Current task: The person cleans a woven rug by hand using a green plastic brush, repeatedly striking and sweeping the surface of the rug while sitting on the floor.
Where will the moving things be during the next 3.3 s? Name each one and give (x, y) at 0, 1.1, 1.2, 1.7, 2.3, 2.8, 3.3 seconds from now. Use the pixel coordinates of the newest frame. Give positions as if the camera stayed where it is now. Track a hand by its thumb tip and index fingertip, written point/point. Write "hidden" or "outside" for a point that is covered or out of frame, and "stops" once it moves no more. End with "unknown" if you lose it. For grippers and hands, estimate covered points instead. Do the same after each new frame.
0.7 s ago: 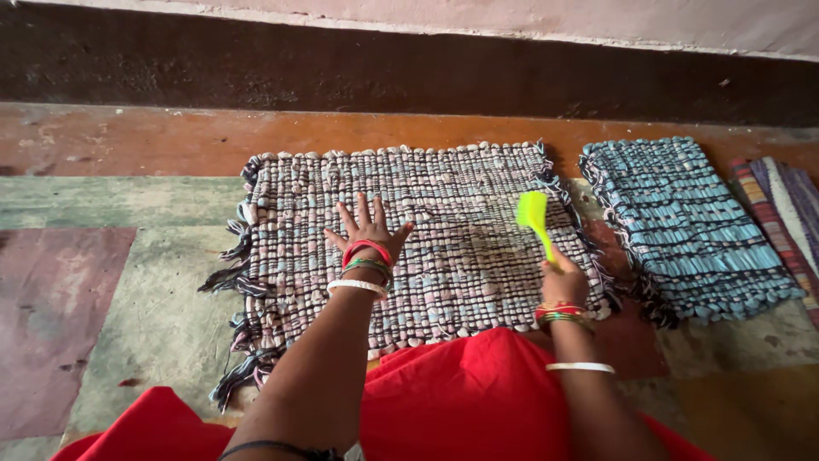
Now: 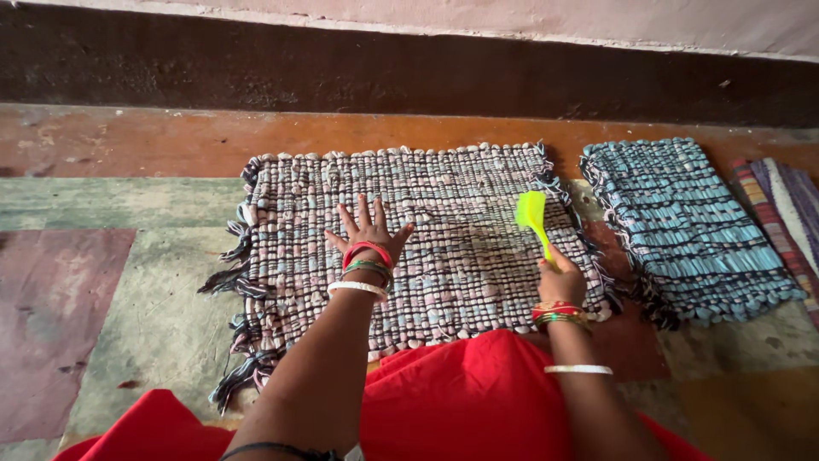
green plastic brush: (536, 222) (488, 217) (523, 218) (458, 217) (443, 216) (512, 212) (541, 221)
right hand: (540, 260)/(547, 245) (500, 259)/(508, 242) (529, 259)/(538, 244) (473, 261)/(479, 244) (463, 260)/(466, 240) (515, 255)/(522, 240) (548, 253)/(554, 241)

